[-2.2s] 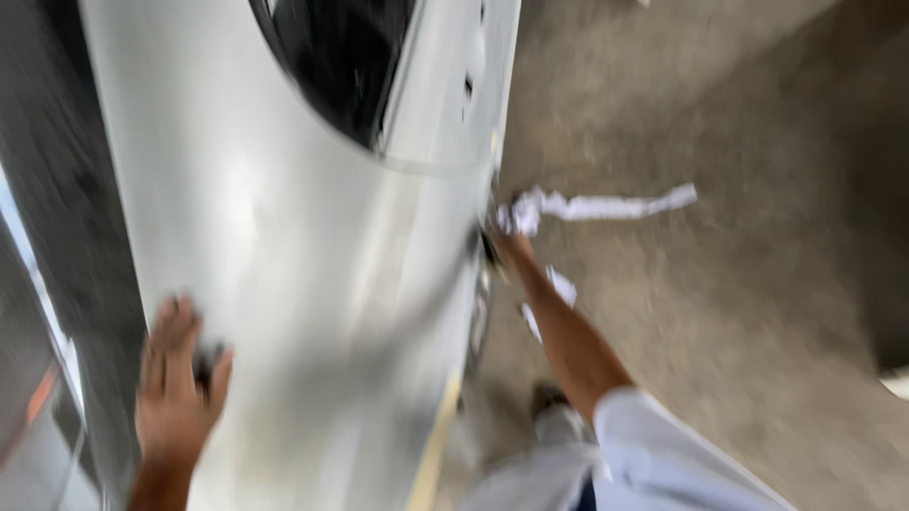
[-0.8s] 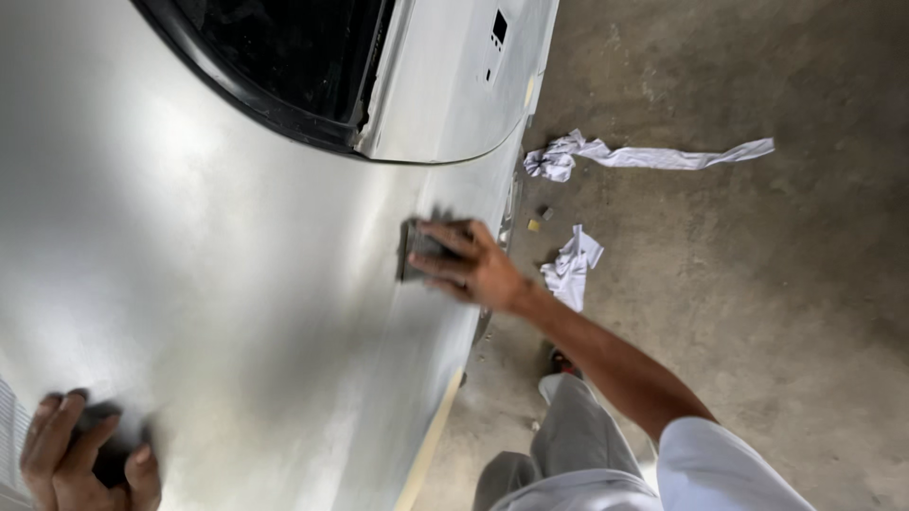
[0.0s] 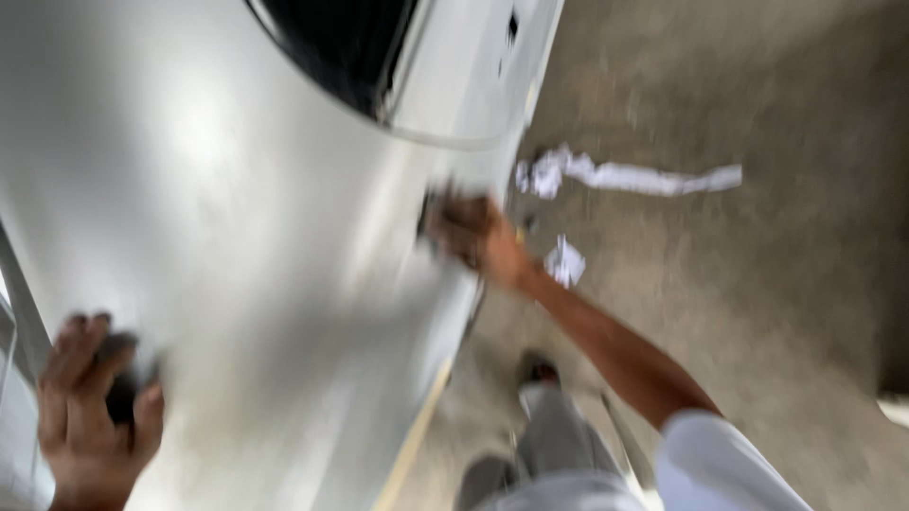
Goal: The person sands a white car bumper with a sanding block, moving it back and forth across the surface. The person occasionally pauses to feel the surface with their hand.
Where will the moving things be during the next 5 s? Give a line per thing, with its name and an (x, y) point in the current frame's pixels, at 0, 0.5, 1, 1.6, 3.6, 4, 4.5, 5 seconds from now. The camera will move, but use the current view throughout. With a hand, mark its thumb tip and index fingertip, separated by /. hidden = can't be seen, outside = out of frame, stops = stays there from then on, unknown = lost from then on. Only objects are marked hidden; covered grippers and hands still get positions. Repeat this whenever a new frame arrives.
dark gray sanding block wrapped in sandpaper: (447, 220) (462, 181) (480, 184) (474, 170) (451, 252) (463, 235) (445, 271) (401, 388)
left hand: (155, 374)/(120, 341) (156, 369)/(121, 341) (162, 360)/(124, 332) (158, 350)/(125, 324) (210, 332)/(147, 287) (225, 333)/(154, 283) (214, 352)/(141, 294) (198, 353)/(130, 298)
right hand: (448, 233)/(433, 206) (444, 208)/(449, 176) (459, 168)/(474, 161) (451, 155)/(472, 136) (446, 298)/(434, 276) (452, 279)/(441, 264) (439, 313)/(429, 310) (395, 407)/(394, 378)

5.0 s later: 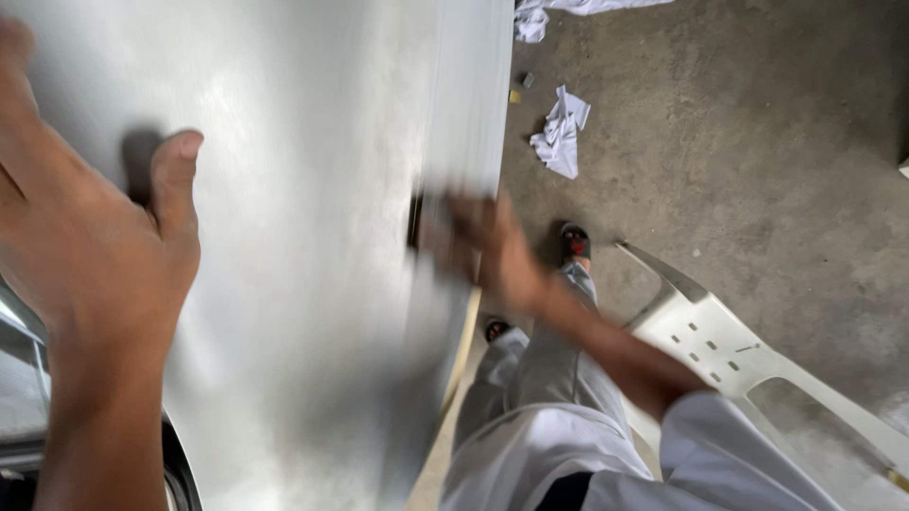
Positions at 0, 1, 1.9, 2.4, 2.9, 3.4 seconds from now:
dark gray sanding block wrapped in sandpaper: (443, 224) (425, 403) (474, 33) (465, 58) (454, 212) (453, 267)
left hand: (176, 181)/(30, 84) (176, 157)/(18, 65) (140, 188)/outside (137, 221)/outside unknown
right hand: (441, 251)/(432, 212) (414, 429)/(405, 417) (464, 4)/outside (463, 77)/(481, 33) (451, 219)/(471, 168) (451, 263)/(473, 211)

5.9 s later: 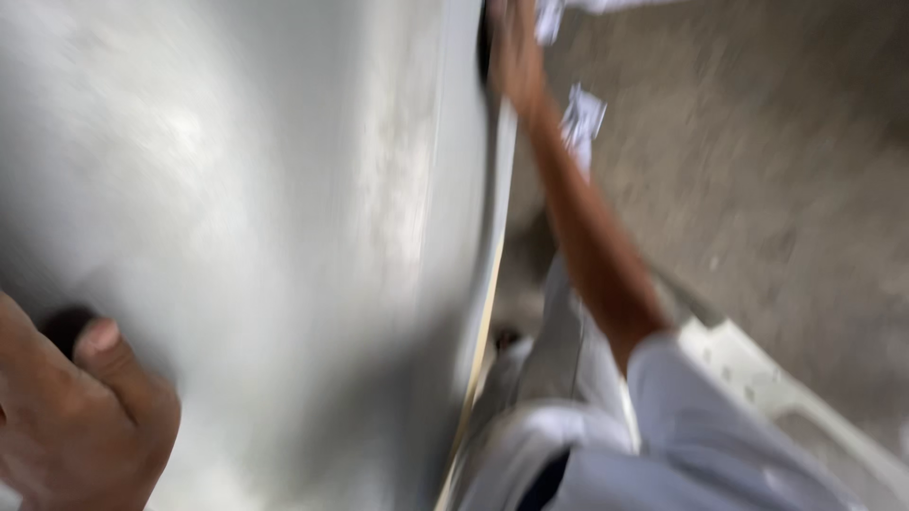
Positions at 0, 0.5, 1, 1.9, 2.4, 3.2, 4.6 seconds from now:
dark gray sanding block wrapped in sandpaper: (490, 35) (476, 8) (482, 6) (407, 372) (441, 148) (454, 489) (548, 430)
left hand: (121, 329)/(2, 296) (78, 343)/outside (65, 317)/outside (470, 385)/(450, 344) (529, 176)/(502, 161) outside/(391, 465) (565, 482)/(508, 407)
right hand: (476, 135)/(503, 73) (476, 12)/outside (473, 6)/outside (412, 371)/(398, 330) (431, 194)/(424, 149) (485, 484)/(452, 411) (583, 436)/(544, 380)

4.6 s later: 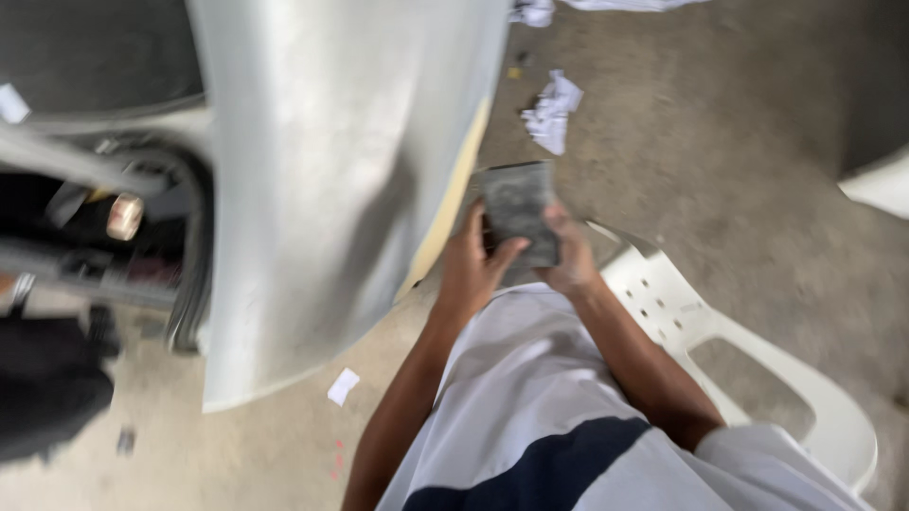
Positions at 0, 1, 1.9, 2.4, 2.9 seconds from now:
dark gray sanding block wrapped in sandpaper: (520, 216) (564, 131) (566, 117) (614, 99) (641, 98)
left hand: (530, 247)/(490, 199) (565, 156)/(529, 118) (572, 137)/(550, 113) (607, 133)/(590, 101) (632, 129)/(620, 111)
right hand: (548, 210)/(520, 189) (601, 115)/(544, 130) (610, 92)/(545, 108) (666, 82)/(589, 88) (703, 81)/(613, 76)

